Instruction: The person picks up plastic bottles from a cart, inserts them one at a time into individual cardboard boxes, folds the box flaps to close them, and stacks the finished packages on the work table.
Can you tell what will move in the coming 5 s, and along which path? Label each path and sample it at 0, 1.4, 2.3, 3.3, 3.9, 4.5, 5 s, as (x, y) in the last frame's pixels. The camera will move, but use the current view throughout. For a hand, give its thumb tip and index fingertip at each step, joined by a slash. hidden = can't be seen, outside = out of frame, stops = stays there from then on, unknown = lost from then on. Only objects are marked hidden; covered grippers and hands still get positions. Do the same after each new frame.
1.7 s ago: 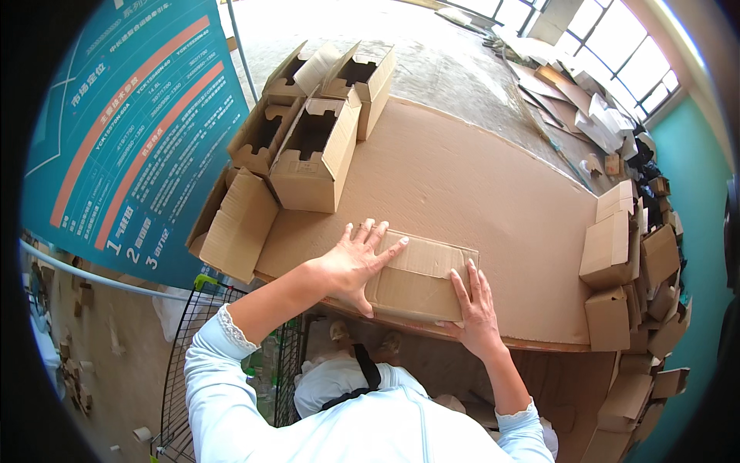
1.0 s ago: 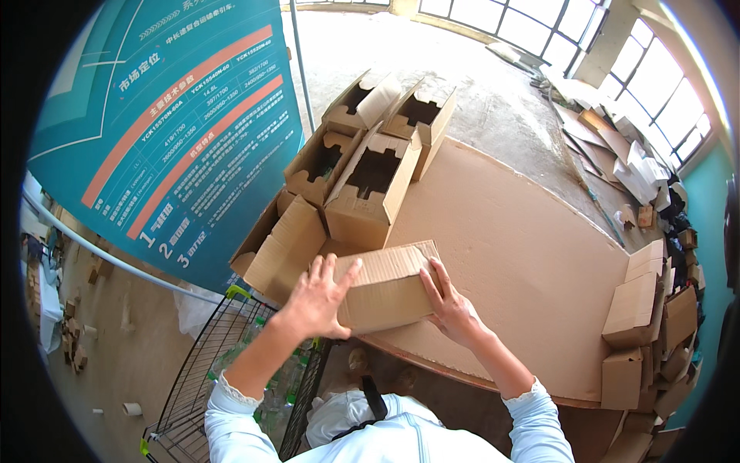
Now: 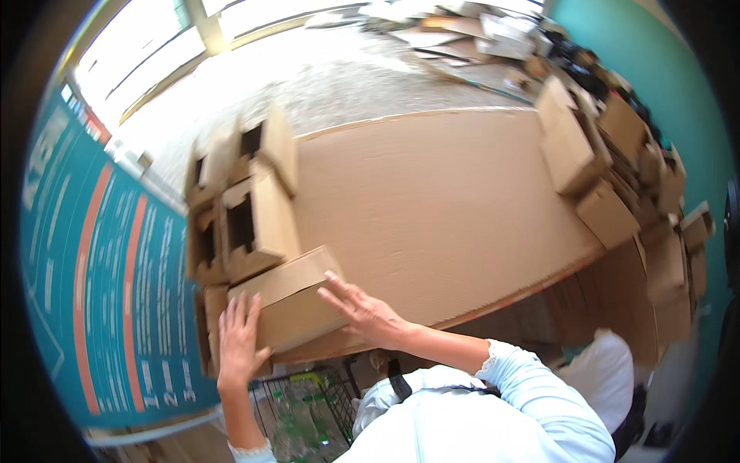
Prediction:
small brown cardboard box: hidden (482, 247) (421, 273) (419, 275) (418, 286) (422, 298) (424, 298)
clear plastic bottle with green cap: hidden hidden outside hidden (285, 412) (430, 304) (422, 294)
left hand: (267, 353)/(256, 297) (451, 355)/(441, 338) outside outside outside/(237, 432) (439, 317)/(426, 293) (417, 302)/(414, 300)
right hand: (344, 328)/(324, 288) (518, 258)/(505, 255) (473, 279)/(463, 269) (464, 286)/(459, 283) (468, 295)/(466, 294) (471, 311)/(468, 309) (468, 308)/(468, 307)

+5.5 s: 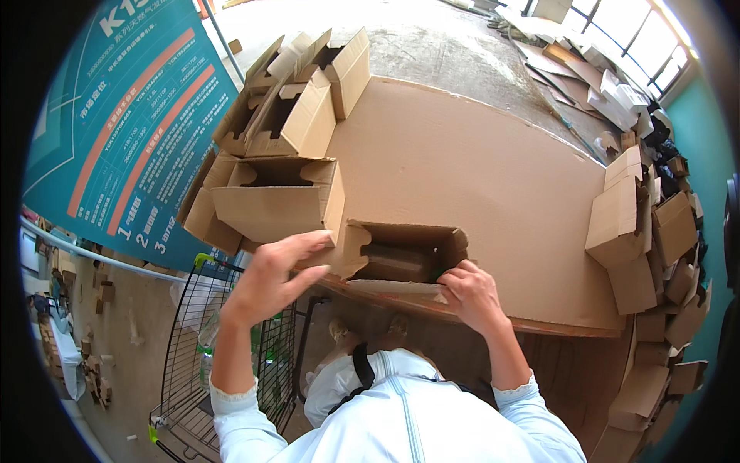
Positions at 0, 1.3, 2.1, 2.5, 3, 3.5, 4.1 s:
small brown cardboard box: (405, 257) (392, 262) (415, 229) (408, 127) (374, 86) stops
large brown cardboard box: (619, 225) (619, 225) (619, 225) (619, 225) (619, 225) (619, 225) (570, 189)
left hand: (328, 269)/(332, 236) (361, 270)/(355, 224) (394, 254)/(409, 214) (397, 141)/(390, 111) (366, 99)/(356, 73) (428, 242)/(436, 210) (371, 290)/(371, 271)
right hand: (442, 290)/(444, 286) (423, 279)/(425, 223) (440, 242)/(438, 206) (476, 275)/(489, 249) (479, 291)/(490, 268) (570, 234)/(597, 224) (571, 209)/(576, 212)

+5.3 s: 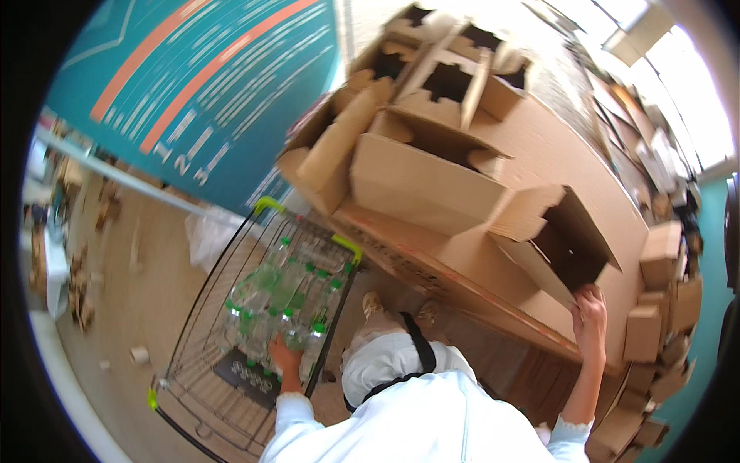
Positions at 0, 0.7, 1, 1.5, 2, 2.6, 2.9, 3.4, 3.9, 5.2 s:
large brown cardboard box: (555, 243) (560, 254) (565, 257) (558, 254) (558, 251) (542, 250) (544, 246) (552, 255) (558, 250) (580, 256)
clear plastic bottle with green cap: (287, 336) (457, 286) (577, 248) (559, 250) (543, 251) stops
clear plastic bottle with green cap: hidden hidden hidden hidden hidden (237, 326) (240, 300) (239, 298) (293, 221) (581, 261)
left hand: (303, 353)/(279, 334) (472, 376)/(415, 250) (574, 271)/(590, 235) (535, 259)/(534, 258) (529, 244)/(523, 216) (256, 303)/(247, 287) (260, 290)/(252, 275) (257, 289)/(231, 280) (245, 270)/(210, 167) (562, 268)/(574, 247)
right hand: (572, 305)/(573, 299) (571, 306)/(573, 304) (566, 304)/(570, 302) (562, 306)/(566, 300) (579, 300)/(583, 296) (590, 293)/(593, 284) (584, 302)/(591, 294) (573, 298)/(582, 296) (566, 299)/(575, 296) (582, 302)/(607, 279)

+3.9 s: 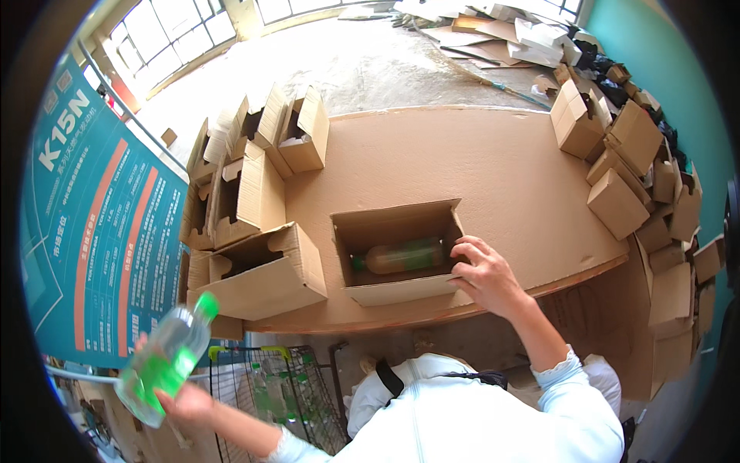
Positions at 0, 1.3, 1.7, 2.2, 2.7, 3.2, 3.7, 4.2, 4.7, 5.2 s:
brown cardboard box: (260, 275) (260, 275) (260, 275) (260, 275) (260, 275) (260, 275) (260, 275) (260, 275) (260, 275) (277, 268)
large brown cardboard box: (399, 252) (413, 246) (408, 249) (405, 255) (419, 257) (405, 227) (337, 184) (307, 183) (303, 176) (303, 176)
clear plastic bottle with green cap: (165, 361) (410, 252) (410, 252) hidden hidden hidden hidden hidden hidden hidden
left hand: (155, 389)/(133, 351) (397, 273)/(397, 245) (370, 275)/(348, 245) (372, 273)/(343, 226) (387, 301)/(402, 230) (388, 269)/(378, 204) (356, 207)/(310, 178) (331, 195)/(280, 182) (312, 218)/(279, 192) (264, 312)/(243, 301)
right hand: (455, 282)/(461, 273) (468, 275)/(478, 235) (461, 252)/(470, 229) (451, 236)/(463, 184) (443, 287)/(440, 234) (449, 239)/(443, 188) (360, 188)/(374, 183) (328, 185)/(338, 175) (351, 271)/(346, 229) (333, 291)/(325, 228)

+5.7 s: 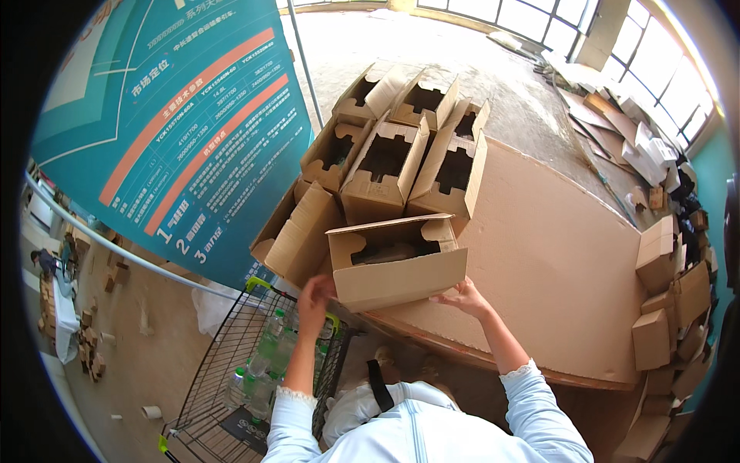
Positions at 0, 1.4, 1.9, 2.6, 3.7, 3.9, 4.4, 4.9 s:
brown cardboard box: (397, 264) (504, 262) (506, 171) (507, 157) stops
narrow brown cardboard box: (652, 339) (652, 339) (652, 339) (652, 339) (651, 339) (644, 341) (562, 292) (474, 293)
left hand: (333, 290)/(329, 274) (479, 332)/(439, 281) (508, 227)/(461, 204) (493, 269)/(484, 250) (457, 314)/(459, 305) (465, 331)/(464, 319) (449, 345)/(445, 337) (285, 380)/(280, 378)
right hand: (431, 300)/(435, 271) (464, 337)/(502, 298) (506, 262)/(523, 234) (489, 346)/(497, 327) (651, 345)/(665, 334) (640, 341)/(647, 336) (570, 313)/(563, 307) (496, 313)/(483, 307)

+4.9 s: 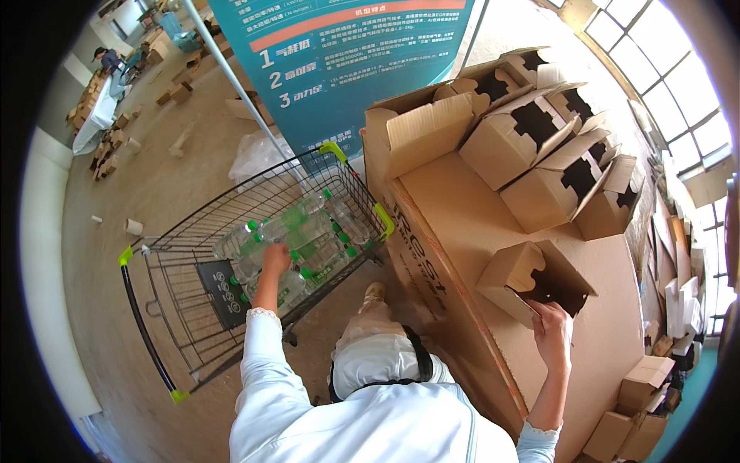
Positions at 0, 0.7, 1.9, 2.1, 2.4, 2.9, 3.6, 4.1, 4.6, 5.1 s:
narrow brown cardboard box: (535, 285) (540, 286) (568, 312) (568, 313) (563, 311) (566, 300) (546, 293) (532, 291) (569, 294) (587, 238)
clear plastic bottle with green cap: hidden (279, 292) (548, 316) (541, 320) (532, 311) (520, 298) hidden hidden hidden hidden
left hand: (288, 258)/(284, 254) (289, 304)/(285, 277) (530, 320)/(564, 303) (522, 319)/(555, 303) (515, 316)/(548, 303) (524, 305)/(523, 295) (496, 268)/(526, 230) (481, 288)/(524, 264) (548, 268)/(577, 265) (456, 294)/(476, 284)
right hand: (536, 317)/(530, 303) (541, 340)/(548, 328) (524, 337)/(526, 338) (521, 337)/(523, 337) (519, 334)/(535, 323) (520, 337)/(536, 330) (540, 312)/(581, 283) (506, 327)/(545, 285) (529, 322)/(569, 328) (548, 246)/(582, 263)

